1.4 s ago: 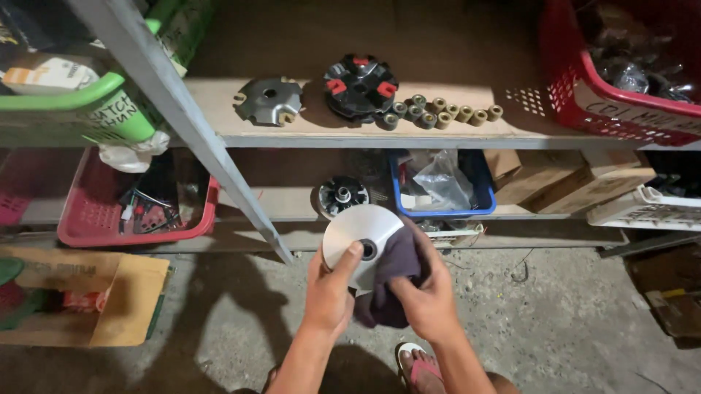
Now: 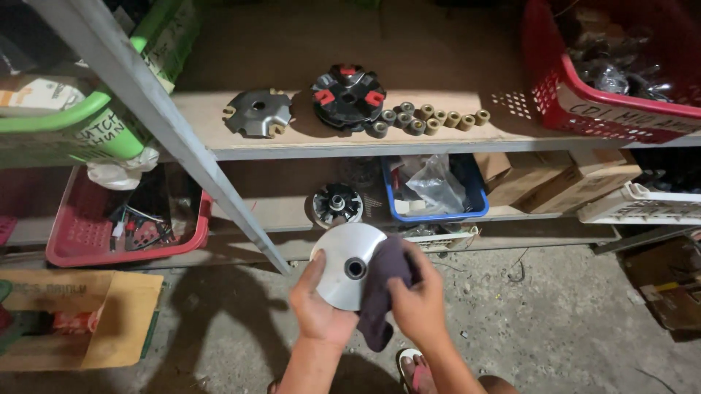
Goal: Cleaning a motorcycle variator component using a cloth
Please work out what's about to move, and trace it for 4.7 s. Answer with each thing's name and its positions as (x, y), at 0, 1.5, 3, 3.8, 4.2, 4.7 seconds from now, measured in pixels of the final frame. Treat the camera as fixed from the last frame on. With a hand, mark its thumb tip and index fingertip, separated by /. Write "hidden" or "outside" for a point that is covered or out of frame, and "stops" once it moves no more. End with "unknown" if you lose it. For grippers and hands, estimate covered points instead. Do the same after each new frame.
silver variator pulley disc: (352, 266) (344, 262) (331, 251) (337, 253) (332, 255) (334, 262)
dark purple cloth: (382, 287) (368, 282) (347, 273) (350, 279) (345, 276) (357, 276)
left hand: (322, 258)/(343, 224) (311, 260)/(328, 241) (283, 247)/(309, 231) (286, 247)/(322, 230) (282, 250)/(306, 232) (288, 250)/(323, 230)
right hand: (396, 286)/(393, 242) (375, 266)/(372, 250) (345, 306)/(344, 269) (353, 299)/(348, 264) (350, 298)/(346, 264) (361, 276)/(356, 240)

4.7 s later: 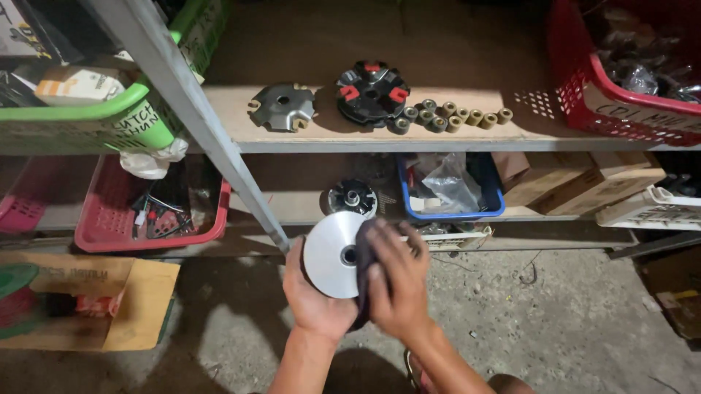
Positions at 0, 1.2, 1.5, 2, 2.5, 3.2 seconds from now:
silver variator pulley disc: (344, 255) (353, 259) (352, 261) (360, 266) (367, 255) (372, 248)
dark purple cloth: (367, 268) (372, 285) (371, 261) (385, 297) (376, 297) (376, 294)
left hand: (298, 242)/(333, 223) (313, 238)/(343, 223) (314, 242)/(336, 227) (323, 239)/(348, 233) (329, 237)/(355, 228) (325, 231)/(362, 225)
right hand: (371, 269)/(366, 233) (384, 258)/(376, 219) (377, 267)/(364, 233) (387, 259)/(382, 218) (394, 249)/(393, 221) (413, 239)/(403, 230)

